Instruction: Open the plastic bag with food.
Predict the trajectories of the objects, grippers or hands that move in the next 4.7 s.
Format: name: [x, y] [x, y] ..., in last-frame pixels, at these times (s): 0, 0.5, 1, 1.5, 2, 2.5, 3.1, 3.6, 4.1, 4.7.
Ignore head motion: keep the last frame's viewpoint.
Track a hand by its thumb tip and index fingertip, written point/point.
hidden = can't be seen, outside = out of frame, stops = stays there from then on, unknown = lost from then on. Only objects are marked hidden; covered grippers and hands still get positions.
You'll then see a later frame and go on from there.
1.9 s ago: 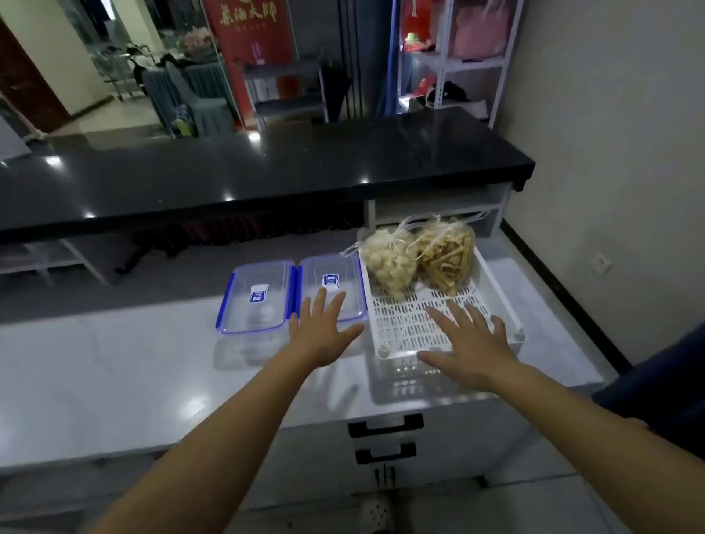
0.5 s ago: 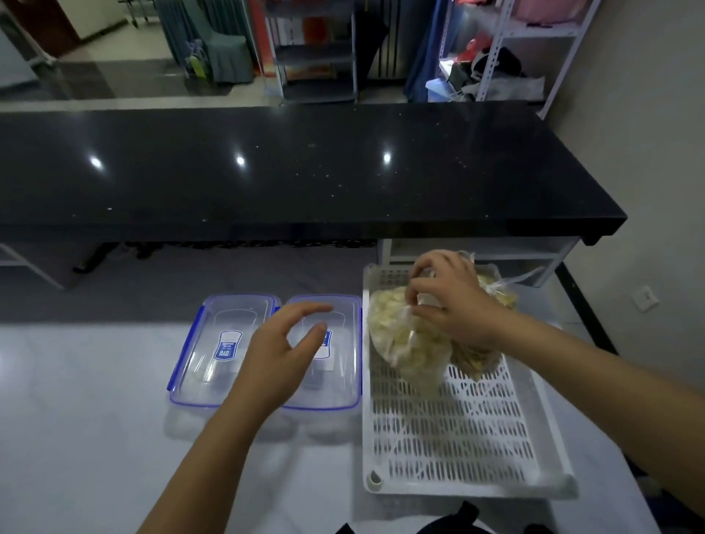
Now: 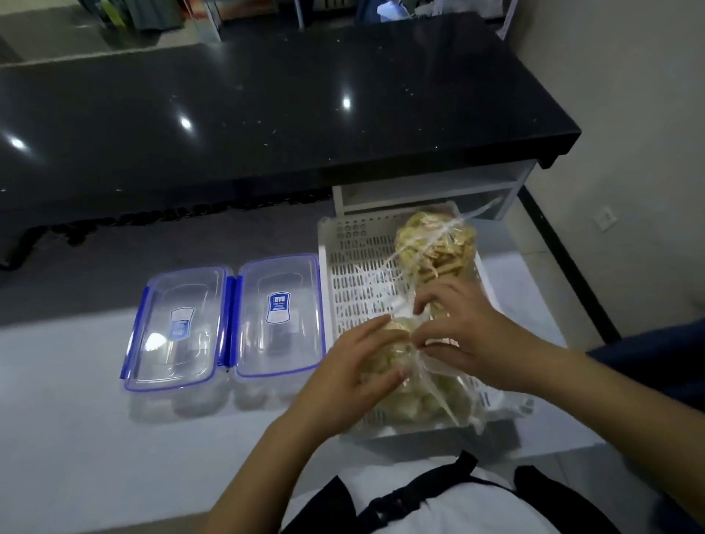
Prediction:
plastic bag of white food cubes: [410, 380] [407, 388] [412, 367] [422, 345] [424, 348] [430, 350] [439, 342] [463, 344] [454, 366] [452, 361]
left hand: [406, 370]/[409, 330] [404, 360]/[409, 344] [398, 347]/[399, 347] [385, 340]/[380, 313] [405, 312]/[417, 301] [374, 339]/[375, 341] [378, 282]/[401, 242] [367, 325]/[404, 266] [373, 388]/[404, 307] [423, 234]/[428, 206]
right hand: [420, 352]/[415, 348] [426, 363]/[419, 344] [428, 343]/[429, 346] [458, 340]/[454, 325] [447, 313]/[441, 301] [501, 323]/[504, 322] [562, 235]/[556, 232] [666, 226]/[566, 210] [641, 281]/[556, 289] [465, 246]/[470, 224]

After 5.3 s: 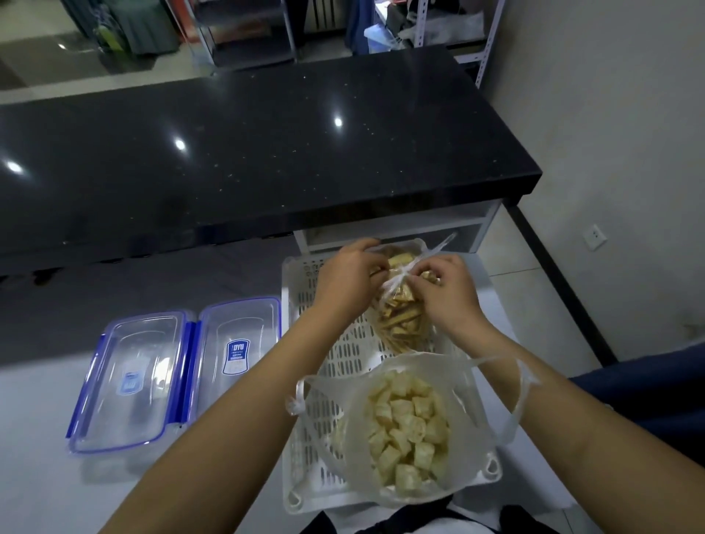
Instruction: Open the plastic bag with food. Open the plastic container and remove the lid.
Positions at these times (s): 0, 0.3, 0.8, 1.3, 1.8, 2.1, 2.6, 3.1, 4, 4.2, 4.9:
plastic bag of yellow food strips: [401, 303] [387, 309] [374, 318] [369, 314] [367, 311] [372, 300] [374, 289] stops
clear container with blue latches: [132, 389] [132, 389] [132, 389] [132, 389] [132, 389] [132, 389] [132, 389] [132, 389] [132, 389] [132, 389] outside
clear lid with blue rim: [132, 378] [132, 378] [132, 378] [132, 378] [132, 378] [132, 378] [132, 378] [132, 378] [132, 378] [132, 378] [1, 434]
left hand: [388, 269]/[389, 269] [343, 301]/[345, 300] [365, 317]/[364, 288] [303, 278]/[317, 270] [275, 258]/[284, 262] [245, 200]/[300, 190] [287, 209]/[315, 198] [293, 279]/[263, 208] [130, 515]/[82, 452] [132, 457]/[100, 397] outside
right hand: [408, 278]/[407, 277] [413, 270]/[411, 270] [377, 317]/[375, 304] [437, 282]/[435, 285] [468, 226]/[452, 233] [521, 144]/[472, 129] [508, 162]/[463, 162] [403, 259]/[393, 200] outside/[125, 513] [146, 484]/[147, 411] [4, 519]/[37, 449]

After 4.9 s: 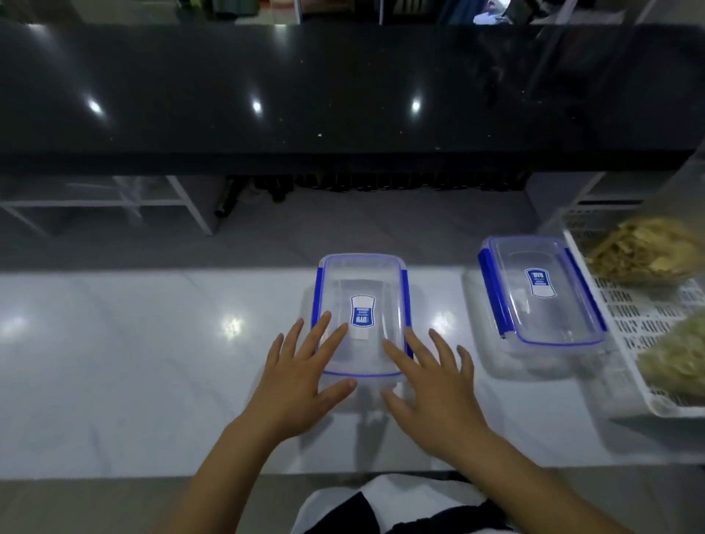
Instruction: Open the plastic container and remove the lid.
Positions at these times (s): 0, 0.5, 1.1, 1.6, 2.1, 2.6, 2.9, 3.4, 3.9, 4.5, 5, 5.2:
clear container with blue latches: [361, 322] [352, 328] [374, 309] [374, 323] [373, 324] [373, 324] [373, 324] [373, 324] [373, 324] [367, 328] [339, 324] [298, 333]
clear lid with blue rim: [361, 313] [352, 319] [374, 299] [374, 312] [374, 310] [362, 310] [274, 348] [117, 350] [106, 353] stops
left hand: [353, 379]/[340, 321] [305, 333]/[298, 310] [323, 320]/[322, 296] [314, 332]/[315, 309] [365, 385]/[342, 309] [355, 388]/[323, 310] [261, 440]/[230, 353] [94, 425]/[87, 355] [81, 420]/[74, 350] [302, 387]/[292, 319] [286, 336]/[292, 327] [228, 345]/[242, 333]
right hand: [377, 384]/[386, 332] [409, 334]/[415, 308] [422, 324]/[416, 298] [432, 334]/[428, 309] [393, 381]/[401, 307] [380, 384]/[393, 314] [290, 442]/[304, 361] [98, 431]/[129, 355] [89, 430]/[119, 359] [367, 351]/[401, 315] [381, 336]/[384, 320] [330, 344]/[333, 324]

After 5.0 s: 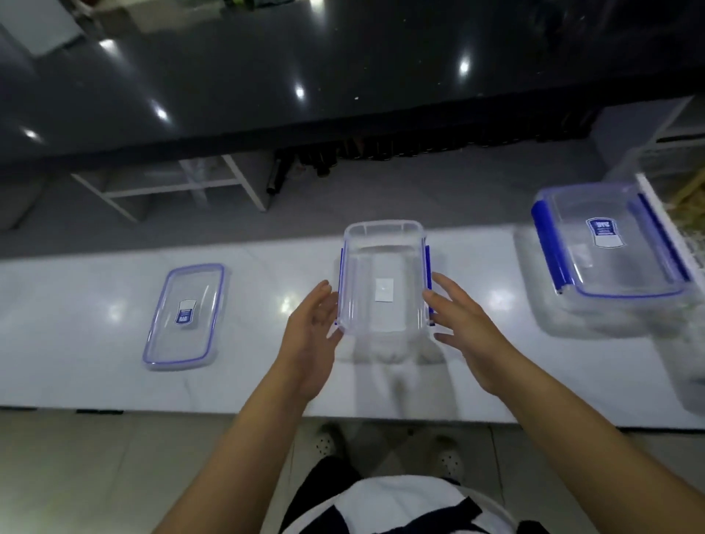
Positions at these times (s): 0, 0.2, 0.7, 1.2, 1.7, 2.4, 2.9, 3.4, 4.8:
clear container with blue latches: [384, 286] [346, 295] [317, 296] stops
clear container with blue latches: [606, 249] [606, 249] [606, 249] [606, 249] [581, 267] [494, 308] [497, 305] [489, 312] [489, 312]
clear lid with blue rim: [605, 236] [605, 236] [605, 236] [605, 236] [589, 254] [505, 294] [516, 291] [516, 285] [184, 312]
left hand: [334, 290]/[339, 285] [284, 299]/[295, 290] [262, 291]/[262, 265] [477, 293]/[472, 248] [538, 272]/[521, 246] [469, 331]/[450, 304] [480, 319]/[449, 280] [521, 359]/[480, 282] [168, 369]/[158, 315]
right hand: [425, 290]/[429, 277] [375, 298]/[378, 281] [346, 303]/[357, 283] [552, 309]/[595, 264] [568, 334]/[562, 289] [563, 319]/[557, 288] [579, 326]/[593, 281] [535, 357]/[558, 286] [179, 367]/[195, 315]

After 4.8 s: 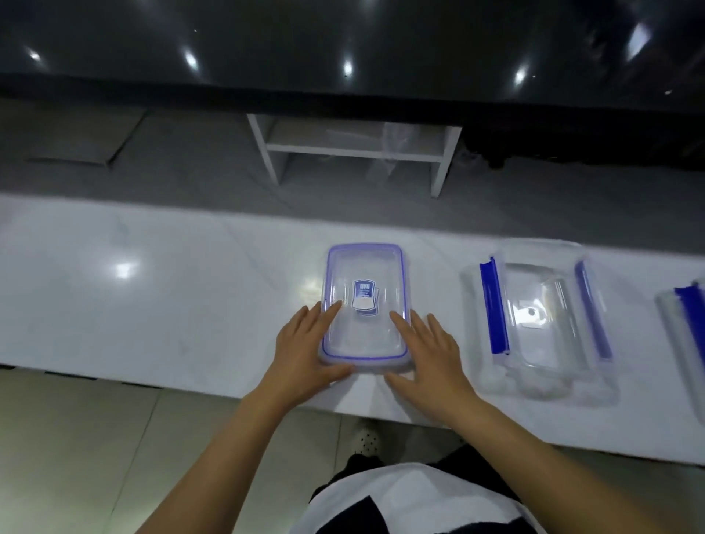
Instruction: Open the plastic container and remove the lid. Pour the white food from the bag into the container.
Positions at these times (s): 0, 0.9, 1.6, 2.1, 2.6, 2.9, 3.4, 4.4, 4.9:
clear lid with blue rim: [365, 301] [402, 293] stops
left hand: [357, 367]/[336, 301] outside outside outside outside unknown
right hand: [379, 367]/[394, 309] outside outside outside outside outside outside outside outside

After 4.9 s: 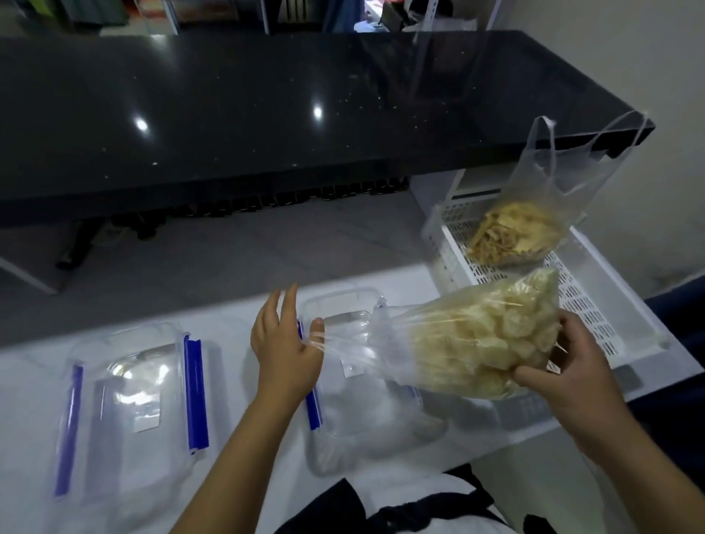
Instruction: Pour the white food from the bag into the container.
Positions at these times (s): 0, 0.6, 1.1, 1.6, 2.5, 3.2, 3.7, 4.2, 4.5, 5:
plastic bag of white food cubes: [471, 336] [417, 365] [418, 369] [423, 371] [432, 312] [357, 359] [363, 375] [375, 353] stops
left hand: [316, 316]/[292, 284] [294, 317]/[288, 294] [294, 312]/[282, 287] [295, 305]/[270, 274] [291, 316]/[273, 291] [322, 352]/[318, 312] [299, 320]/[298, 287] [276, 332]/[278, 320] [321, 390]/[308, 349] [322, 359]/[322, 360]
right hand: [501, 375]/[524, 314] [509, 356]/[508, 343] [444, 352]/[443, 360] [442, 369]/[446, 359] [470, 294]/[469, 277] [368, 378]/[361, 328] [391, 452]/[412, 370] [471, 354]/[450, 342] [455, 366]/[454, 353] [463, 383]/[464, 380]

